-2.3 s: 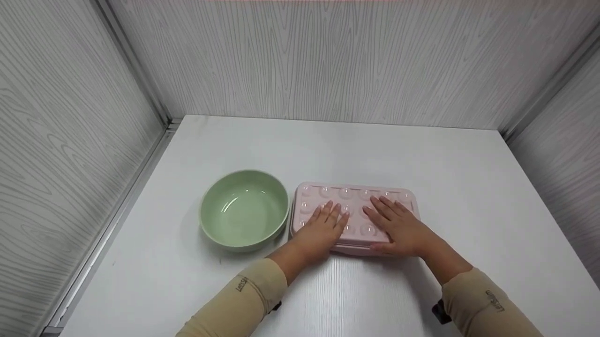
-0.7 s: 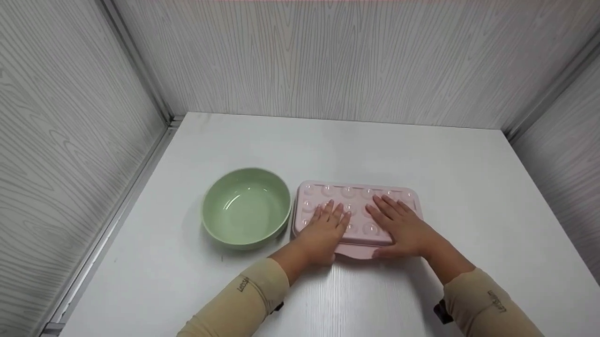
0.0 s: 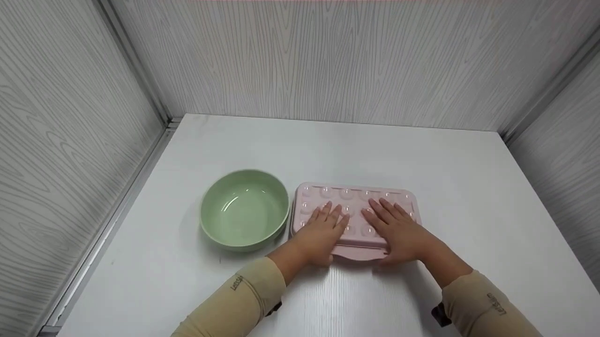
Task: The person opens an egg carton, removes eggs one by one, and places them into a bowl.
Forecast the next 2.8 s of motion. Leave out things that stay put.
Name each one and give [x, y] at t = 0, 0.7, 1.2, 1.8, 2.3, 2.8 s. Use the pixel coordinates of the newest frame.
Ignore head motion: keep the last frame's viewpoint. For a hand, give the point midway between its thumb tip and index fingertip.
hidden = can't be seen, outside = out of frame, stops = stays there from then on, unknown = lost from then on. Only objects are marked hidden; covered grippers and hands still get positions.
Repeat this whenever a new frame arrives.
pink egg carton lid: [356, 215] [355, 215] [356, 214] [354, 204] [356, 196] [364, 180]
left hand: [335, 231] [335, 234] [331, 228] [303, 206] [297, 192] [295, 172]
right hand: [364, 233] [367, 231] [370, 225] [382, 211] [395, 199] [419, 175]

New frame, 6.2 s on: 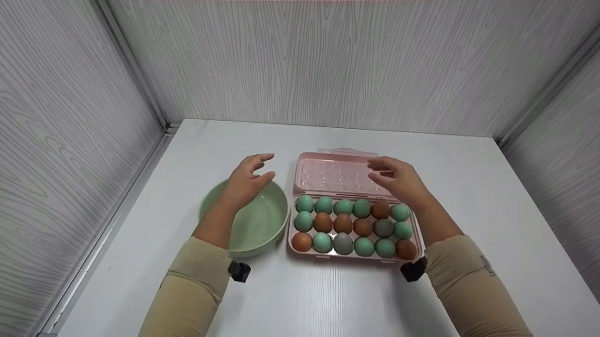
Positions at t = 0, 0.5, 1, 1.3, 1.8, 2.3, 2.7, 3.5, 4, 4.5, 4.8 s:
brown egg: [301, 242] [301, 242] [301, 242] [301, 242] [301, 242] [300, 241] [300, 239] [304, 221] [305, 200] [301, 197] [301, 195]
left hand: [272, 160] [260, 167] [257, 180] [255, 183] [255, 186] [257, 186] [261, 188] [272, 194] [288, 195] [300, 191] [301, 190]
right hand: [363, 165] [327, 188] [313, 212] [308, 224] [302, 236] [297, 236] [298, 237] [301, 217] [301, 198] [296, 196] [297, 193]

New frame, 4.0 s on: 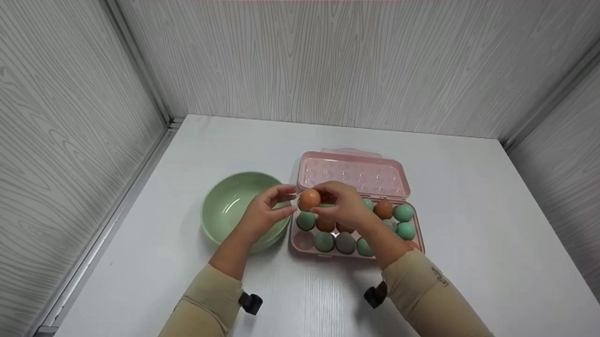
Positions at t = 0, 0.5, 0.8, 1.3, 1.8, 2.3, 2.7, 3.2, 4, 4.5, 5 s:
brown egg: [309, 199] [305, 196] [305, 195] [291, 192] [277, 195] [275, 206] [277, 212] [274, 217] [261, 224] stops
left hand: [292, 194] [304, 191] [305, 189] [290, 185] [277, 190] [278, 203] [279, 207] [278, 209] [275, 205] [272, 196] [275, 189]
right hand: [305, 197] [300, 195] [301, 192] [313, 183] [324, 180] [325, 183] [323, 184] [322, 185] stops

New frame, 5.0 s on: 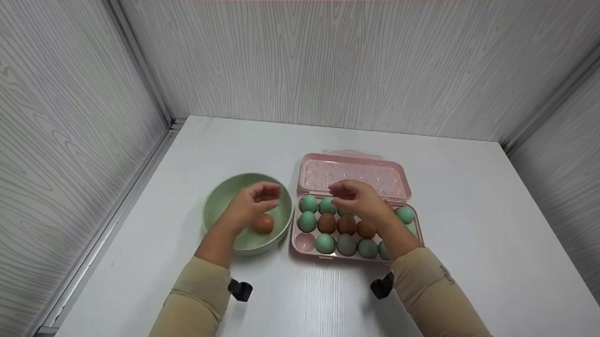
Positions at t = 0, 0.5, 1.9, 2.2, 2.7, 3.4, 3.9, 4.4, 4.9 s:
green egg: [307, 222] [307, 222] [305, 221] [305, 222] [311, 212] [320, 192] [311, 195] [307, 195] [294, 195]
left hand: [276, 191] [276, 183] [278, 189] [279, 191] [282, 190] [290, 189] [303, 190] [303, 191] [291, 189]
right hand: [326, 191] [321, 195] [303, 219] [304, 219] [307, 206] [315, 189] [307, 192] [303, 191] [310, 186]

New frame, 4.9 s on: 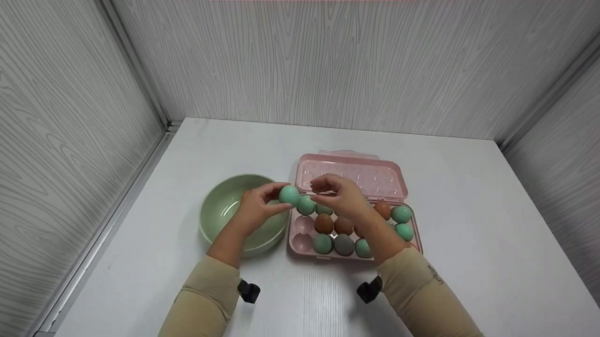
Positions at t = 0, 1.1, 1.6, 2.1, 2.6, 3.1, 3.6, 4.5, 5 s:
green egg: [289, 196] [277, 215] [276, 220] [273, 223] [257, 226] [257, 226] [257, 226] [257, 226] hidden
left hand: [288, 190] [276, 210] [275, 212] [273, 215] [268, 210] [267, 200] [275, 189] [276, 192] [276, 194]
right hand: [306, 187] [317, 184] [317, 185] [317, 186] [317, 186] [320, 185] [317, 186] [303, 198] [298, 201]

